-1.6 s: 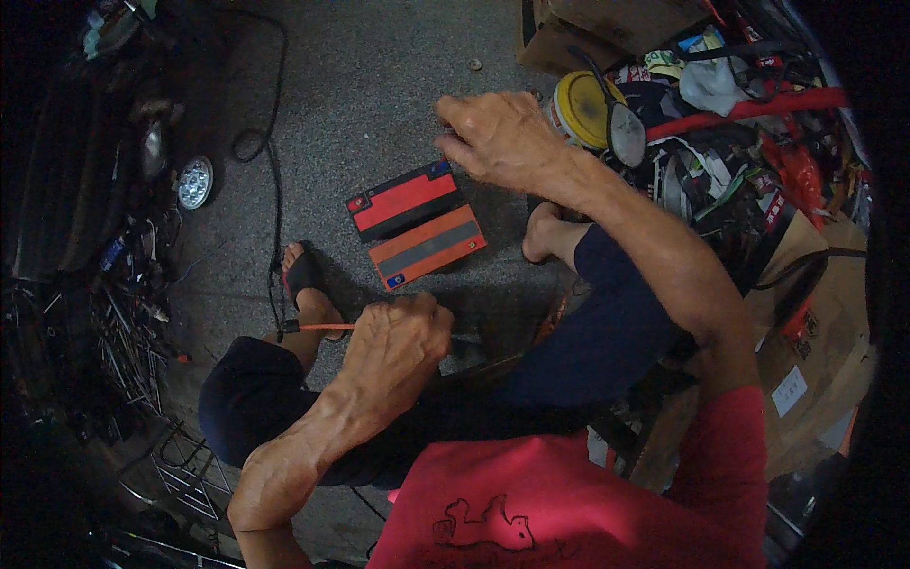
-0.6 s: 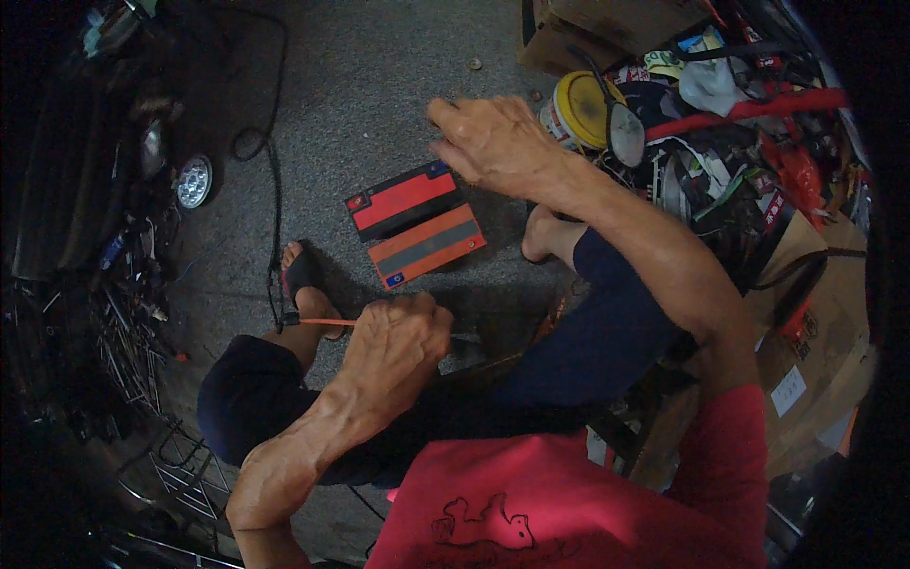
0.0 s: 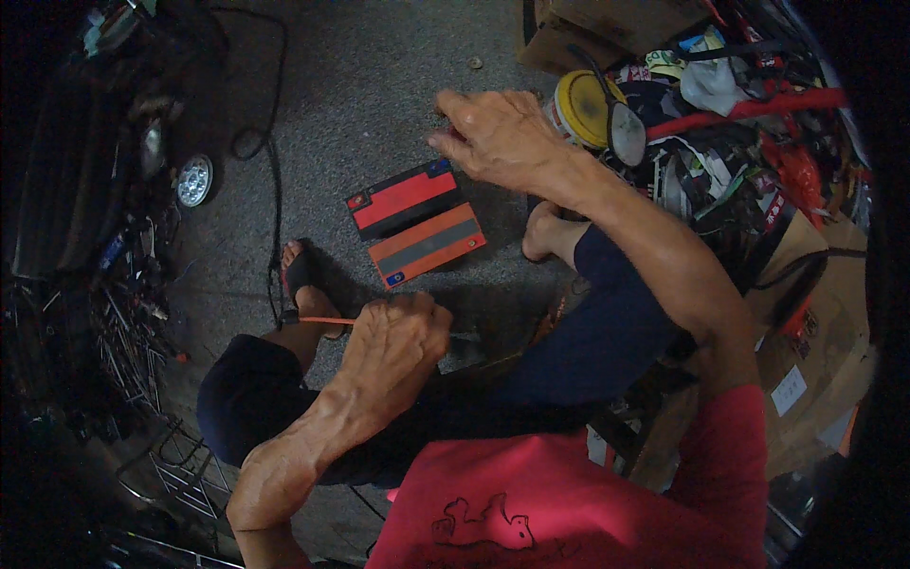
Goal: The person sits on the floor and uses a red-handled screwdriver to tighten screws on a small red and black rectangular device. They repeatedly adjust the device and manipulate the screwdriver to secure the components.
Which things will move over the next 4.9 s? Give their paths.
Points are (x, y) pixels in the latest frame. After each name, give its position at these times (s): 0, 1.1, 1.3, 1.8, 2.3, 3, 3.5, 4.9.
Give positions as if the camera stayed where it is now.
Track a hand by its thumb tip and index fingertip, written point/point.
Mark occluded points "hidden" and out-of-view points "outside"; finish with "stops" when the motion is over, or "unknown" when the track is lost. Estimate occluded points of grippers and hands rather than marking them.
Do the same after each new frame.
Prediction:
right hand: (448, 139)/(449, 115) (444, 143)/(449, 120) (440, 138)/(448, 119) (440, 143)/(444, 120) (438, 151)/(430, 127) (445, 158)/(422, 131) (440, 150)/(434, 131) (440, 151)/(440, 134)

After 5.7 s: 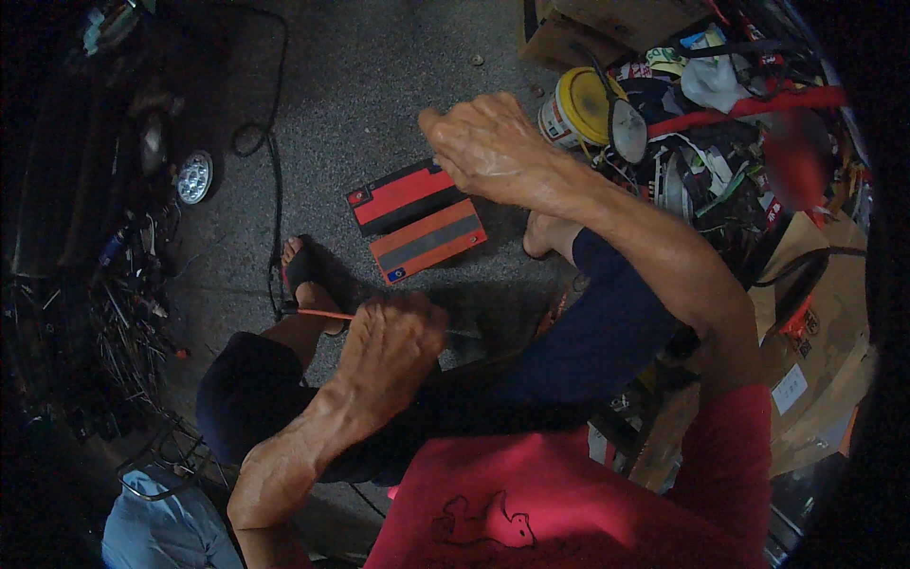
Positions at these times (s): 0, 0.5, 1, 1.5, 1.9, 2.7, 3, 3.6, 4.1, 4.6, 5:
red-handled screwdriver: hidden (491, 103) (549, 259) (541, 258) (541, 256) (525, 252) (529, 253) (532, 253) (532, 255) (513, 259) (509, 258)
left hand: (415, 339)/(422, 329) (398, 331)/(409, 320) (406, 341)/(416, 330) (405, 339)/(415, 324) (403, 339)/(417, 325) (475, 311)/(478, 282) (476, 279)/(465, 239) stops
right hand: (446, 152)/(442, 132) (486, 121)/(505, 97) (554, 265)/(569, 246) (540, 267)/(554, 251) (541, 265)/(554, 249) (529, 264)/(541, 253) (533, 261)/(545, 251) (534, 264)/(545, 255) (533, 262)/(545, 251) (524, 270)/(528, 259) (513, 271)/(509, 256)

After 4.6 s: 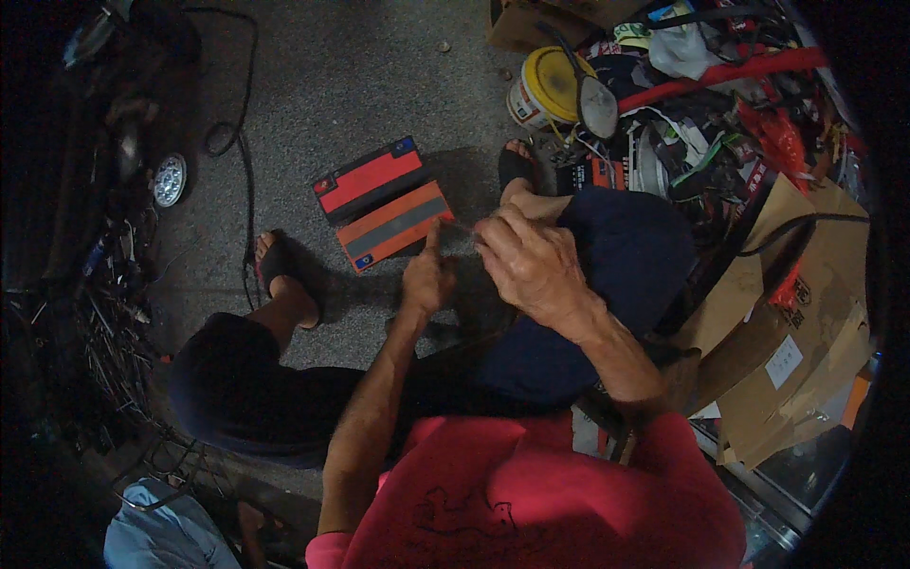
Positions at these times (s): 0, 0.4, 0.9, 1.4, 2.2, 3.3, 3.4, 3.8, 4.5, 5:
red-handled screwdriver: (476, 236) (472, 235) (466, 234) (461, 237) (464, 231) (464, 232) (464, 232) (491, 226) (520, 165) (484, 210)
left hand: (451, 261)/(433, 217) (451, 262)/(433, 218) (454, 273)/(435, 223) (451, 272)/(433, 224) (449, 275)/(439, 226) (449, 275)/(438, 221) (449, 273)/(439, 222) (446, 252)/(448, 243) (445, 254)/(441, 262) (434, 252)/(432, 260)
right hand: (488, 247)/(491, 235) (477, 248)/(471, 233) (476, 244)/(482, 227) (472, 247)/(482, 232) (473, 242)/(488, 233) (472, 241)/(485, 233) (472, 239)/(485, 231) (484, 233)/(496, 219) (488, 166)/(517, 157) (453, 217)/(472, 200)

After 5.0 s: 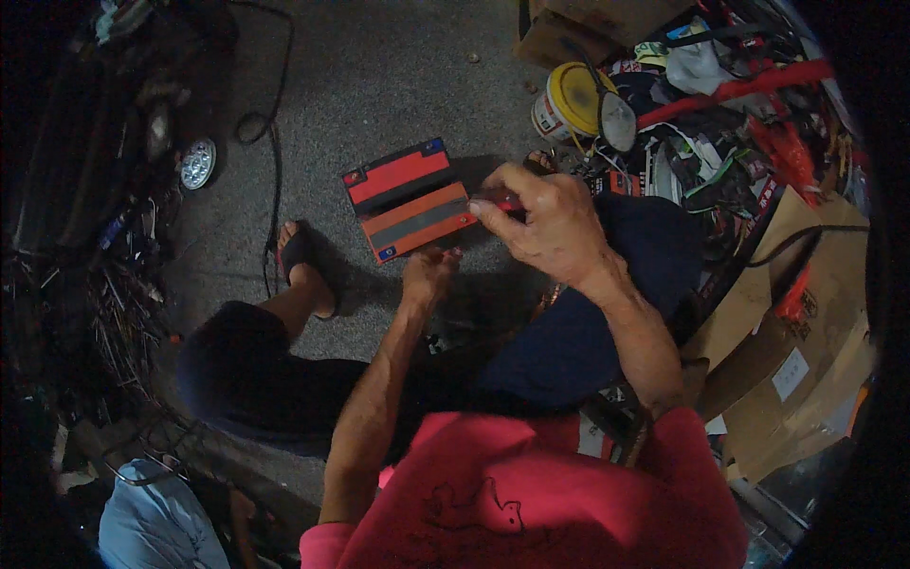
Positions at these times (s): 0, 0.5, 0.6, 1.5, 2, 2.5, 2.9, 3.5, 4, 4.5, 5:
red-handled screwdriver: (506, 205) (482, 215) (492, 205) (513, 197) (503, 213) (477, 242) (499, 188) (464, 235) (496, 227) (458, 256) (455, 257)
short orange battery cable with terminal caps: hidden (461, 257) (463, 258) (421, 271) (386, 249) (342, 224) (279, 216) (332, 248) (359, 251) stops
left hand: (452, 253)/(450, 260) (471, 260)/(468, 260) (475, 260)/(473, 261) (308, 190)/(368, 178) (265, 207)/(320, 175) (361, 191)/(385, 218) (317, 188)/(325, 185) (361, 243)/(351, 242) (383, 252)/(357, 243) (390, 260)/(382, 251) (390, 258)/(387, 252)
right hand: (476, 209)/(495, 196) (466, 221)/(484, 207) (470, 208)/(488, 197) (470, 193)/(480, 214) (451, 217)/(445, 224) (426, 253)/(433, 245) (501, 121)/(482, 141) (424, 211)/(430, 208) (461, 214)/(484, 222) (431, 246)/(444, 247) (429, 249)/(444, 250)

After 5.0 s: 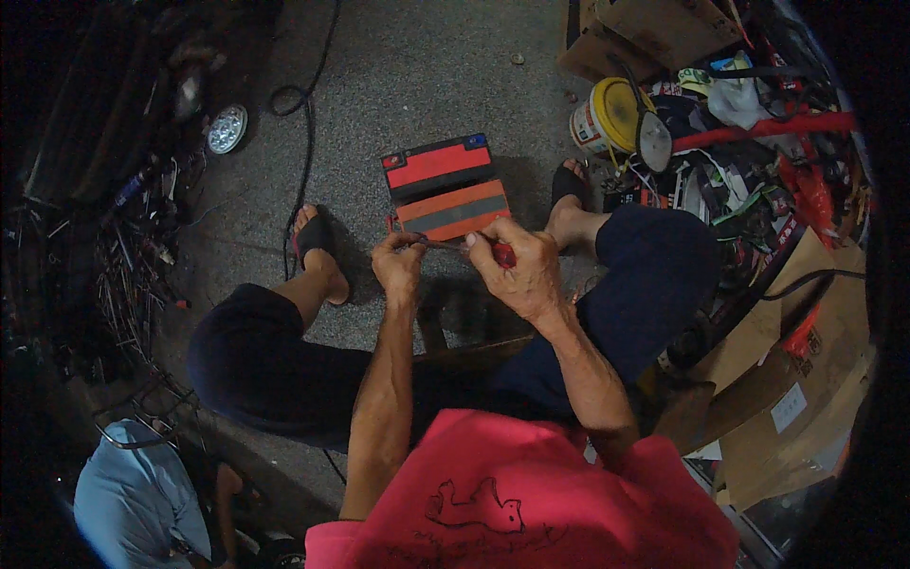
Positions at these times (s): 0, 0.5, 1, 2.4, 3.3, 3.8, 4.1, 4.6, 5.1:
red-handled screwdriver: (496, 252) (495, 252) (435, 259) (475, 248) (472, 250) (453, 248) (441, 247) (421, 245) hidden
right hand: (472, 240)/(486, 244) (473, 240)/(486, 243) (423, 263)/(437, 245) (474, 257)/(488, 242) (472, 258)/(483, 239) (402, 269)/(404, 248) (419, 257)/(428, 243) (443, 257)/(432, 242) (438, 267)/(422, 248)

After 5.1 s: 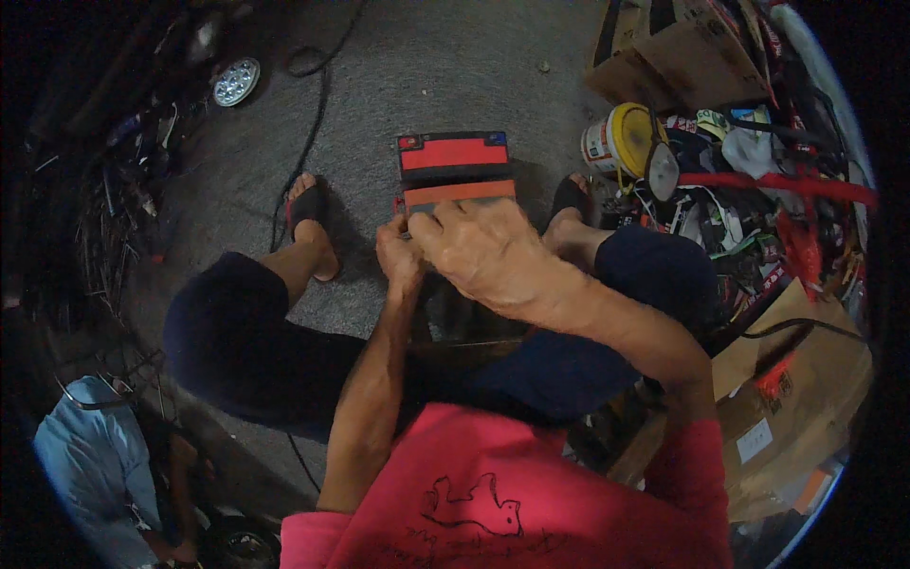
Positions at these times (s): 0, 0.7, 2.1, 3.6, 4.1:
right hand: (449, 257)/(438, 236) (445, 259)/(440, 235) (472, 248)/(478, 217) (477, 248)/(483, 224) (485, 247)/(487, 216)

